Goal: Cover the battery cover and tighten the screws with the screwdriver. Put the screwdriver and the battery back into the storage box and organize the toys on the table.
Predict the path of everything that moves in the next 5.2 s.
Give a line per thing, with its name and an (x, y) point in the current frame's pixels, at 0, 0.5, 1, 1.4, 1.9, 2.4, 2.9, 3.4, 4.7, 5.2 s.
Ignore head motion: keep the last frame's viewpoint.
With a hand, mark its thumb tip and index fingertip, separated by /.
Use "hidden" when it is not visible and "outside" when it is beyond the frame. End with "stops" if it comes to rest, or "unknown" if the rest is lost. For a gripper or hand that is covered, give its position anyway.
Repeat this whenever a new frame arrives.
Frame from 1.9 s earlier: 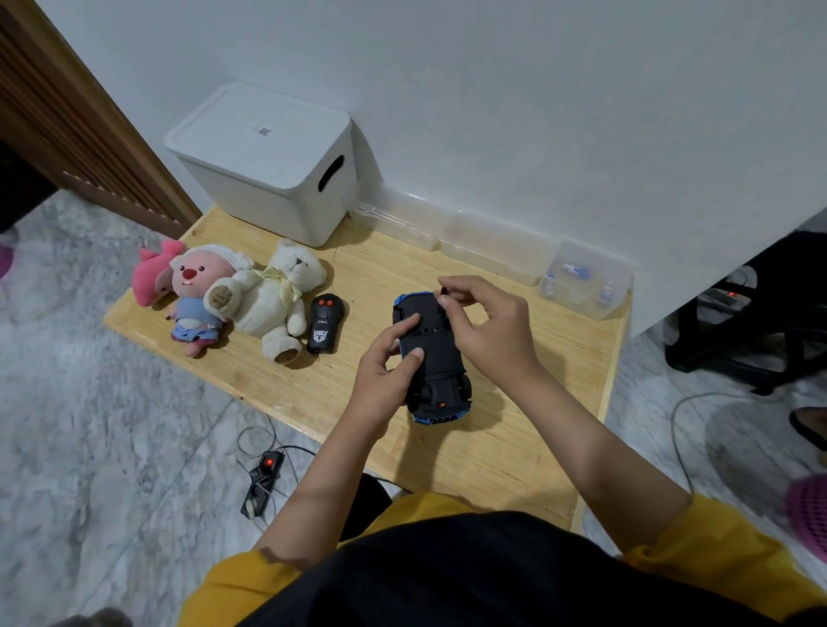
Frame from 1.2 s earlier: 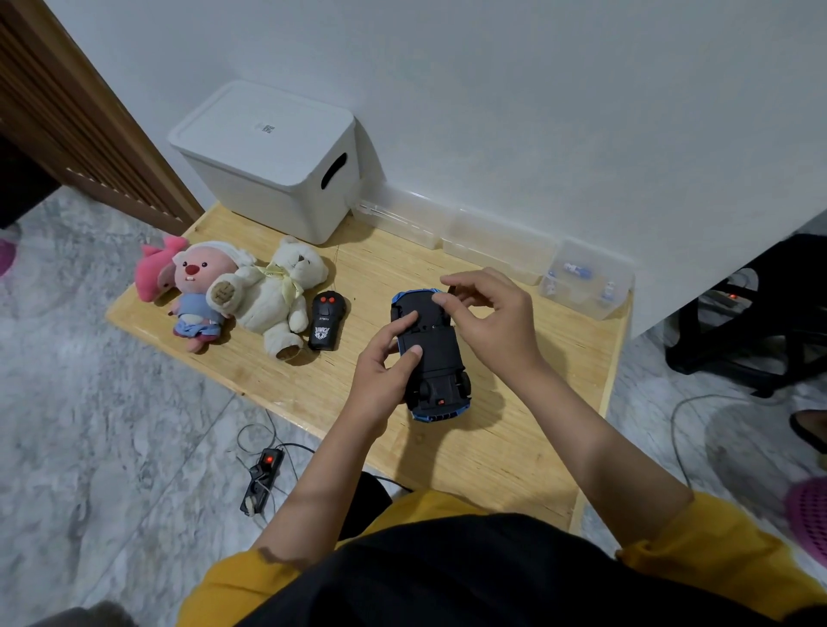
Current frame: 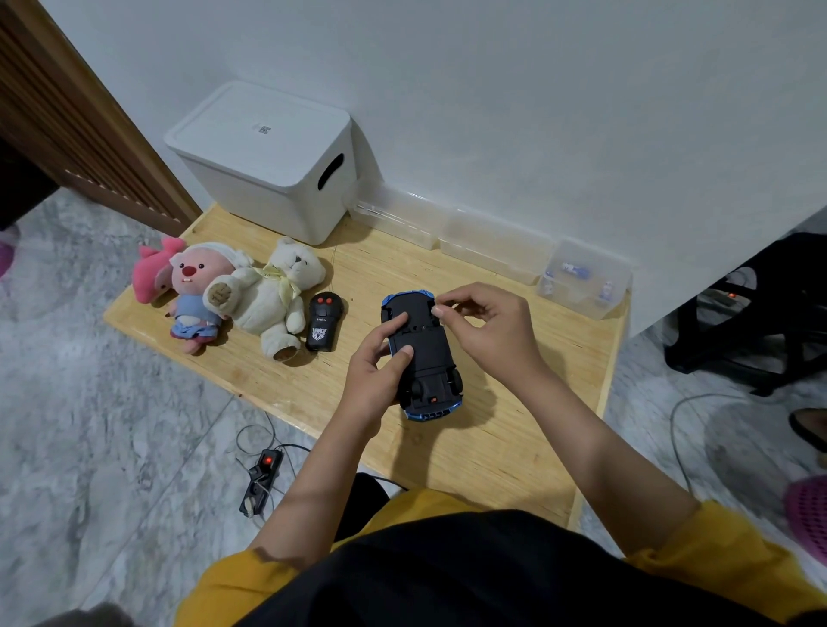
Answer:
blue toy car: (423, 356) (420, 356) (426, 356) (434, 354) (444, 351) (436, 347) (419, 357) (416, 351) (399, 323) (399, 323)
small screwdriver: (442, 308) (438, 327) (436, 328) (447, 326) (456, 323) (471, 315) (469, 327) (468, 318) (427, 219) (433, 184)
left hand: (409, 346)/(408, 314) (409, 346)/(407, 313) (412, 348)/(396, 302) (416, 352)/(403, 303) (440, 354)/(409, 292) (442, 356)/(403, 297) (449, 362)/(418, 306) (437, 327)/(389, 294) (374, 211)/(388, 175) (384, 231)/(381, 172)
right hand: (438, 307)/(438, 300) (446, 333)/(447, 311) (443, 332)/(445, 308) (452, 331)/(454, 303) (457, 329)/(458, 299) (472, 320)/(471, 292) (472, 333)/(471, 305) (472, 318)/(467, 304) (416, 213)/(412, 206) (424, 179)/(423, 170)

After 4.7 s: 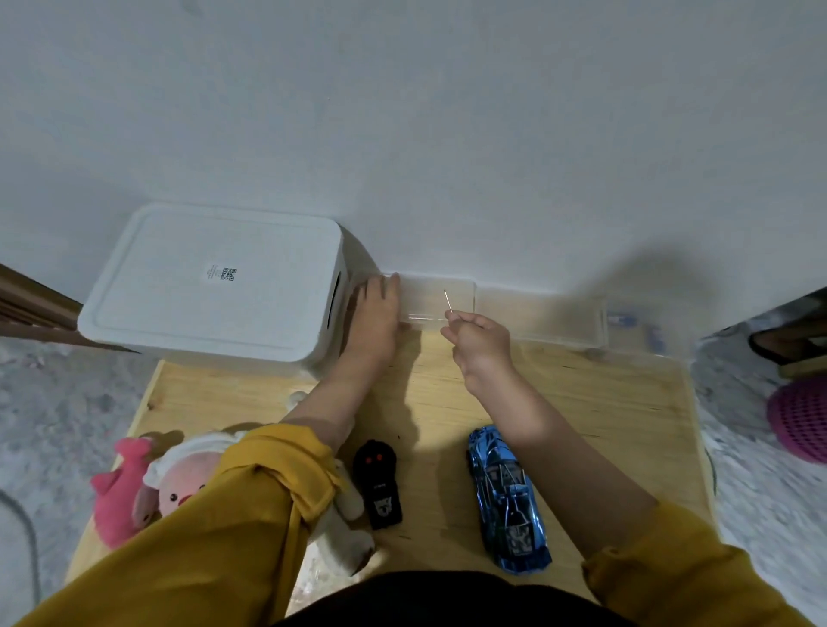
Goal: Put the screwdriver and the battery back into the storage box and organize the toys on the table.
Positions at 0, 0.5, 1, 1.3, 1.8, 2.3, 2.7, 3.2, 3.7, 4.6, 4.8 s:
small screwdriver: (451, 310) (455, 275) (448, 300) (428, 323) (431, 312) stops
white storage bin lid: (217, 277) (217, 277) (217, 277) (217, 277) (217, 277) (217, 277) (217, 277) (217, 277) (223, 277) (340, 342) (517, 430)
left hand: (386, 319)/(390, 269) (405, 338)/(384, 274) (414, 329)/(387, 269) (414, 334)/(388, 269) (404, 329)/(391, 305) (384, 336)/(391, 324) (411, 344)/(396, 307) (262, 318)/(234, 292) (174, 308)/(131, 285) (275, 395)/(220, 351) (472, 490)/(408, 419)
right hand: (449, 318)/(446, 314) (460, 287)/(456, 277) (450, 302)/(447, 291) (441, 307)/(436, 298) (459, 315)/(446, 304) (445, 326)/(442, 319) (450, 330)/(445, 312) (337, 310)/(338, 274) (254, 314)/(309, 266) (374, 393)/(442, 317) (546, 487)/(618, 399)

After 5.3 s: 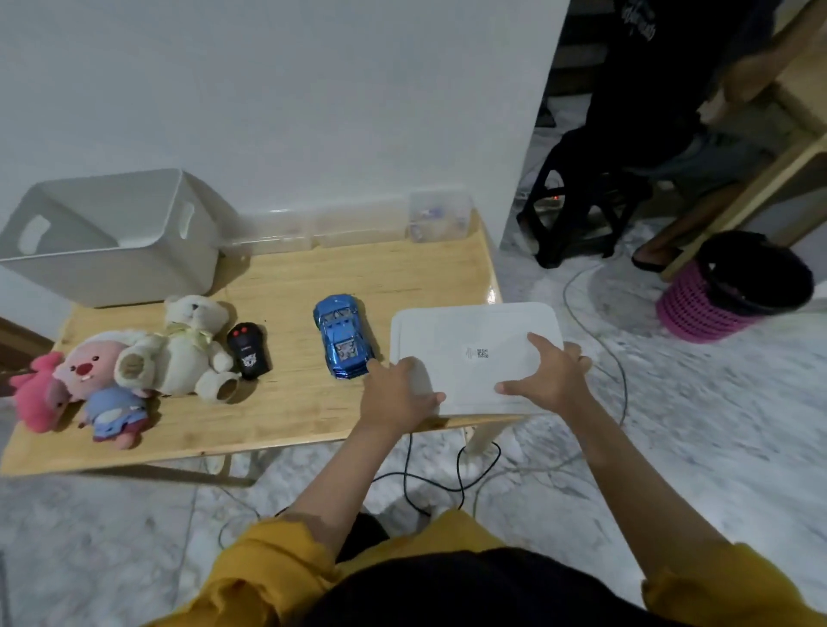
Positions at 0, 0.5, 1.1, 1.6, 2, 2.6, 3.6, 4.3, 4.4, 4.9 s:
pink plush doll in blue dress: (103, 385) (103, 385) (103, 385) (118, 385) (116, 385) (31, 295) (121, 236) stops
white teddy bear: (181, 354) (181, 354) (181, 354) (185, 355) (179, 361) (81, 276) (136, 227) (157, 220) stops
pink dolphin plush: (40, 393) (40, 393) (40, 393) (40, 393) (40, 393) (40, 393) (40, 393) (40, 393) (40, 393) (48, 375)
left hand: (445, 394)/(413, 361) (433, 402)/(409, 371) (193, 351)/(177, 332) (107, 390)/(109, 335) (105, 384)/(110, 336) (20, 291)/(19, 241) (112, 242)/(119, 211) (54, 263)/(42, 232) (43, 298)/(24, 265) (63, 391)/(62, 352)
right hand: (492, 384)/(534, 333) (484, 394)/(511, 344) (235, 340)/(243, 303) (149, 331)/(177, 296) (149, 338)/(186, 295) (63, 244)/(65, 180) (126, 210)/(112, 171) (130, 253)/(137, 224) (155, 292)/(164, 261) (236, 353)/(237, 316)

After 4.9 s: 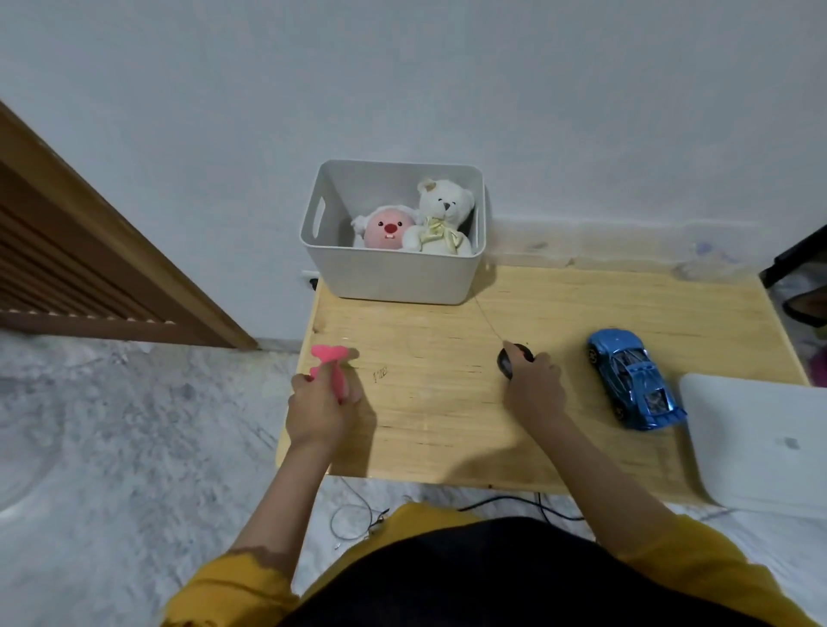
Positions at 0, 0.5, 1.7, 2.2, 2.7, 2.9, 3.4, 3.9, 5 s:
white storage bin lid: (770, 442) (770, 442) (770, 442) (770, 442) (770, 442) (770, 442) (770, 442) (786, 429) (403, 198)
pink dolphin plush: (332, 372) (345, 258) (342, 187) (368, 241) (346, 237) (346, 237) (346, 237) (346, 237) hidden
black remote control: (514, 362) (526, 290) (425, 229) (427, 238) (437, 241) (437, 241) (437, 241) (437, 241) hidden
left hand: (350, 393)/(350, 351) (372, 267)/(338, 230) (355, 197)/(340, 156) (367, 225)/(356, 227) (453, 280)/(442, 243) (544, 321)/(528, 283) (765, 456)/(727, 423) (782, 461)/(735, 415) (369, 203)/(330, 195)
right hand: (513, 378)/(511, 337) (521, 296)/(529, 274) (426, 235)/(418, 224) (423, 229)/(423, 221) (508, 286)/(509, 264) (589, 336)/(593, 316) outside outside (447, 229)/(470, 203)

